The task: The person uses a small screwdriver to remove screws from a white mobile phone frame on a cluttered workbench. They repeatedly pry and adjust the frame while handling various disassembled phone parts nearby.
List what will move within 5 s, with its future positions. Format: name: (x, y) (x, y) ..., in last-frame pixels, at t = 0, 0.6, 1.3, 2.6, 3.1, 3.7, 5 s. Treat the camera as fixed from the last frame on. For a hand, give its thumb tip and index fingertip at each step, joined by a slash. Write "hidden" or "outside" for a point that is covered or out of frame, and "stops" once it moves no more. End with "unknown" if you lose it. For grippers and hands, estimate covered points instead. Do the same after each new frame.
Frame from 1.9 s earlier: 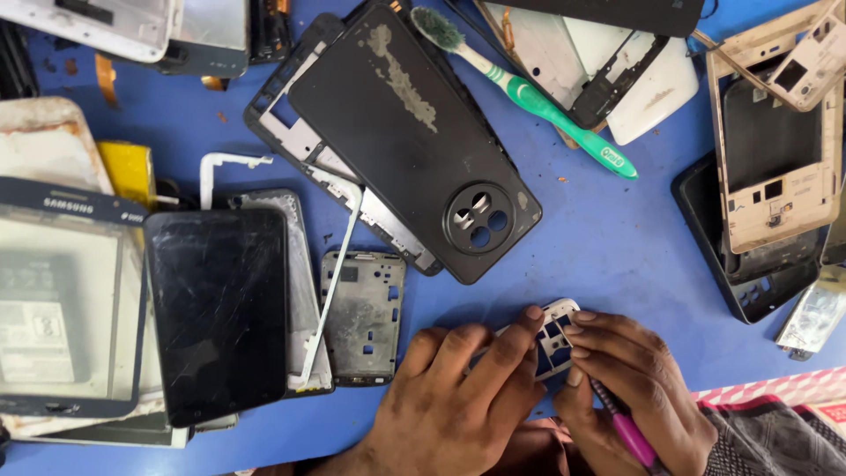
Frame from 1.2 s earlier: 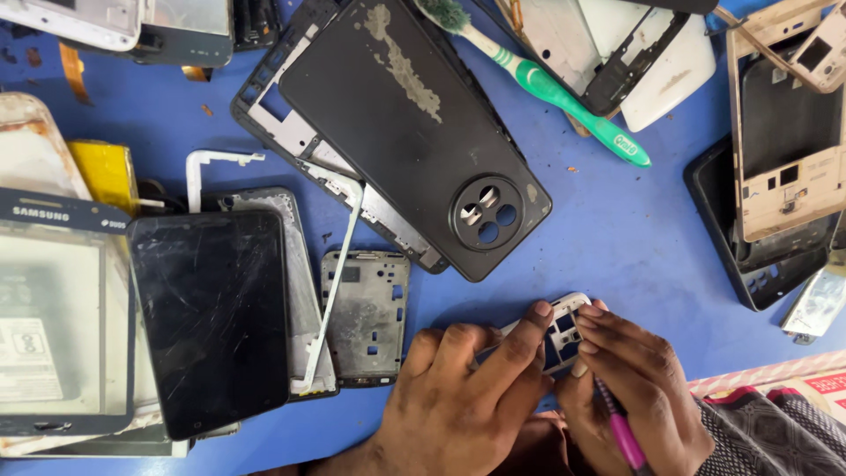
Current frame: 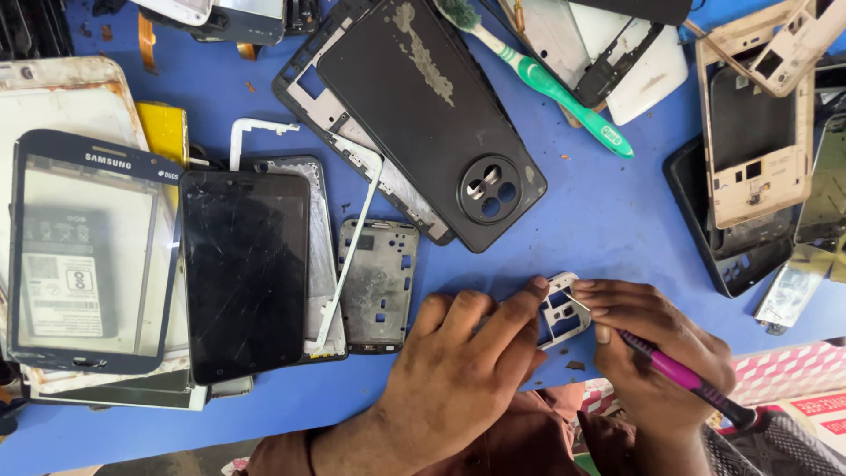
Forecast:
pink and black screwdriver: (665, 365) (656, 373) (646, 380) (668, 369) (664, 376) (657, 375) (650, 381)
left hand: (537, 352)/(524, 321) (532, 353)/(518, 339) (526, 354)/(514, 340) (536, 370)/(524, 329) (534, 358)/(518, 340) (535, 370)/(524, 331) (530, 363)/(511, 350)
right hand: (592, 308)/(602, 299) (585, 311)/(598, 304) (583, 310)/(594, 302) (599, 317)/(604, 305) (592, 317)/(600, 303) (587, 322)/(594, 305) (578, 321)/(585, 308)

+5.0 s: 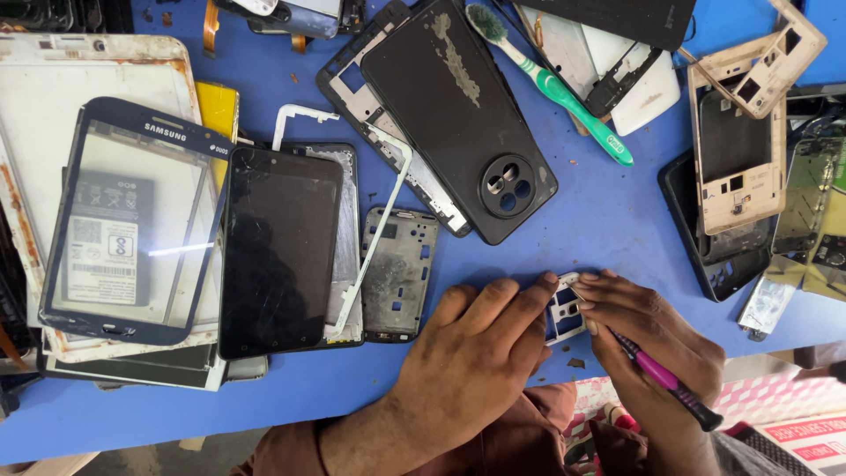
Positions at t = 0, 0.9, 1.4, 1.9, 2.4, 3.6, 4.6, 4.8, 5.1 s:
white phone frame: (560, 309) (557, 306) (559, 308) (556, 307) (553, 307) (561, 308) (534, 300) stops
pink and black screwdriver: (649, 365) (659, 359) (651, 361) (652, 366) (674, 355) (630, 297) (583, 454) (637, 416) hidden
left hand: (540, 351)/(521, 340) (547, 359)/(535, 320) (549, 354)/(538, 313) (550, 357)/(538, 316) (549, 347)/(542, 313) (570, 303)/(569, 289) outside outside (243, 379)/(235, 382)
right hand: (582, 314)/(589, 301) (588, 314)/(600, 306) (580, 309)/(593, 303) (582, 322)/(593, 313) (601, 309)/(623, 301) (606, 300)/(607, 275) (516, 453)/(533, 456) (494, 433)/(493, 440) (482, 419)/(475, 405)

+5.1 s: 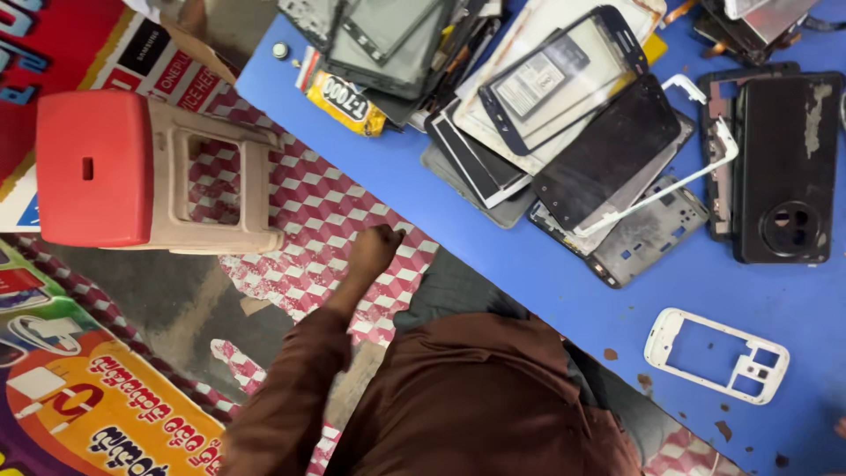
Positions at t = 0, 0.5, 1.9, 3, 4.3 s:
white phone frame: (716, 356) (716, 356) (821, 387) (775, 362) (794, 359)
left hand: (401, 235)/(393, 233) (441, 261)/(444, 271) (669, 399)/(686, 331) (722, 388)/(754, 358) (743, 383)/(787, 334)
right hand: (636, 379)/(665, 353) (719, 388)/(788, 365) (779, 422)/(838, 454) outside (790, 417)/(813, 429)

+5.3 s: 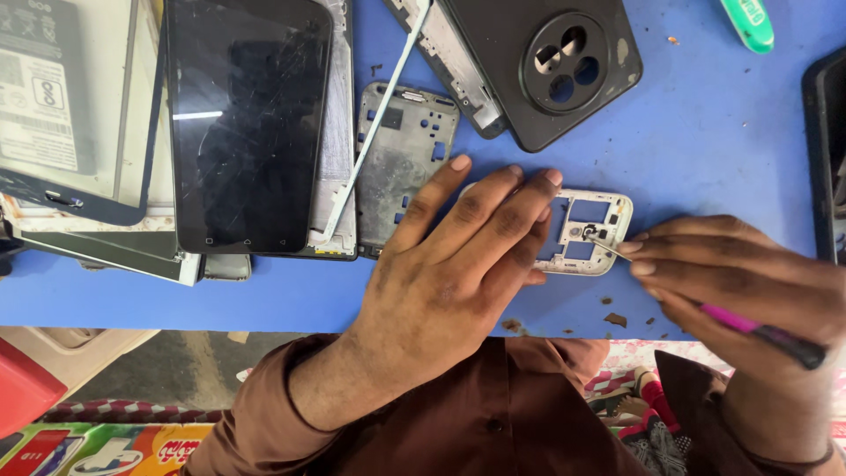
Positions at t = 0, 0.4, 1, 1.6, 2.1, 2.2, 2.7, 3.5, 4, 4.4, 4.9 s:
pink and black screwdriver: (720, 312) (733, 321) (717, 318) (709, 316) (704, 319) (702, 321) (663, 348) (656, 348) (669, 348) (664, 342) (689, 348)
right hand: (640, 283)/(646, 262) (644, 279)/(649, 270) (632, 279)/(644, 267) (628, 278)/(643, 271) (623, 279)/(638, 267) (622, 279)/(637, 266) (602, 279)/(618, 275) (607, 276)/(623, 276) (626, 269)/(642, 273) (610, 276)/(626, 271) (616, 287)/(641, 286)

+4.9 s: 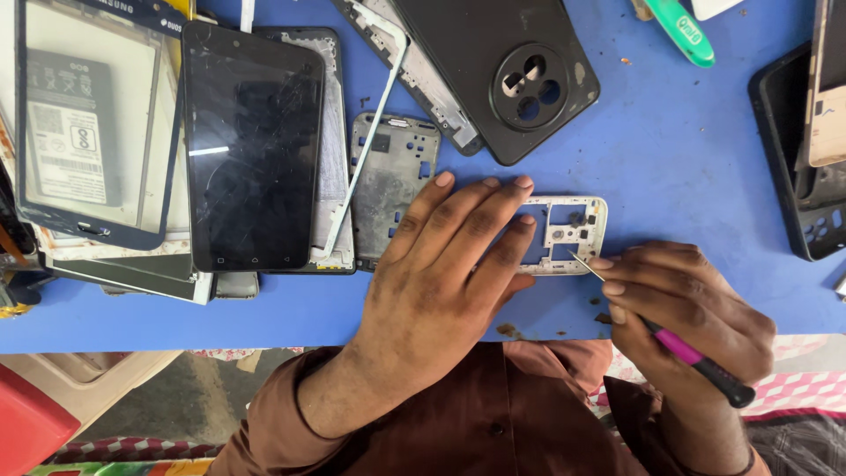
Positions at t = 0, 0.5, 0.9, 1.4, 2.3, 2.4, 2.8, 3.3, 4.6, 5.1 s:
white phone frame: (549, 235) (586, 231) (585, 231) (536, 227) (536, 227) (536, 227) (536, 227) (573, 230) stops
pink and black screwdriver: (668, 338) (766, 308) (757, 313) (754, 318) (708, 321) (707, 321) (688, 319) (692, 321) (740, 288) (771, 232)
left hand: (533, 280)/(525, 219) (577, 238)/(574, 227) (580, 243)/(588, 231) (443, 445)/(428, 429) (284, 257)/(277, 238) (286, 271)/(281, 250) (397, 411)/(400, 383) (540, 265)/(540, 229) (548, 269)/(548, 238) (553, 272)/(551, 241)
right hand: (598, 286)/(619, 283) (739, 303)/(727, 266) (717, 292)/(702, 264) (733, 293)/(689, 254) (634, 269)/(654, 267) (634, 268)/(653, 267) (621, 265)/(644, 269) (628, 260)/(646, 262) (649, 244)/(678, 236) (662, 214)/(646, 219)

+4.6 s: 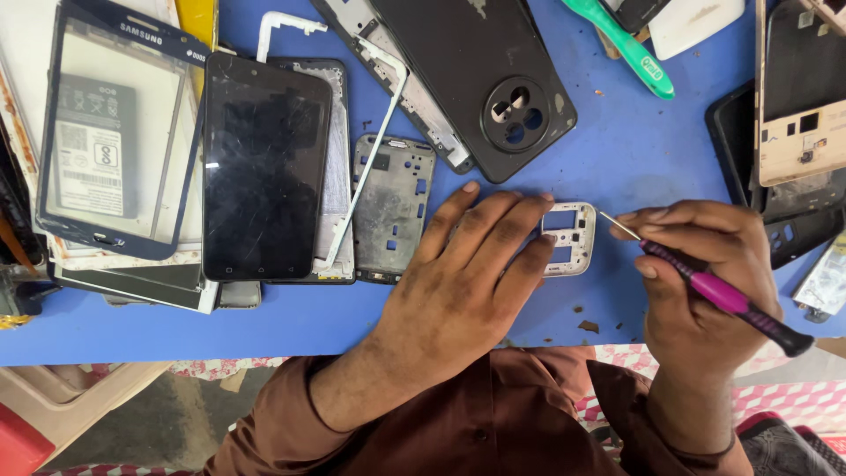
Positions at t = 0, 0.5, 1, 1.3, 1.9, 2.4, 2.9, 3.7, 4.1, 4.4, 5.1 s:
white phone frame: (558, 238) (560, 239) (561, 241) (559, 242) (555, 240) (557, 240) (557, 240) (554, 241) (551, 241) (555, 242) (559, 255)
pink and black screwdriver: (709, 284) (732, 234) (715, 237) (712, 255) (698, 227) (710, 239) (706, 235) (688, 219) (704, 288) (641, 339) (619, 344)
left hand: (538, 273)/(538, 244) (543, 275)/(541, 246) (549, 269)/(541, 256) (547, 267)/(537, 257) (545, 267)/(534, 253) (544, 265)/(531, 253) (545, 264)/(530, 254) (538, 278)/(529, 253) (537, 277)/(524, 253) (536, 269)/(524, 250) (582, 374)/(567, 283)
right hand: (628, 247)/(653, 240) (638, 220)/(624, 226) (644, 229)/(632, 249) (645, 233)/(649, 247) (641, 219)/(705, 212) (652, 220)/(678, 229) (651, 220)/(684, 220) (636, 225)/(758, 196) (637, 262)/(674, 259) (593, 301)/(614, 289) (584, 286)/(596, 280)

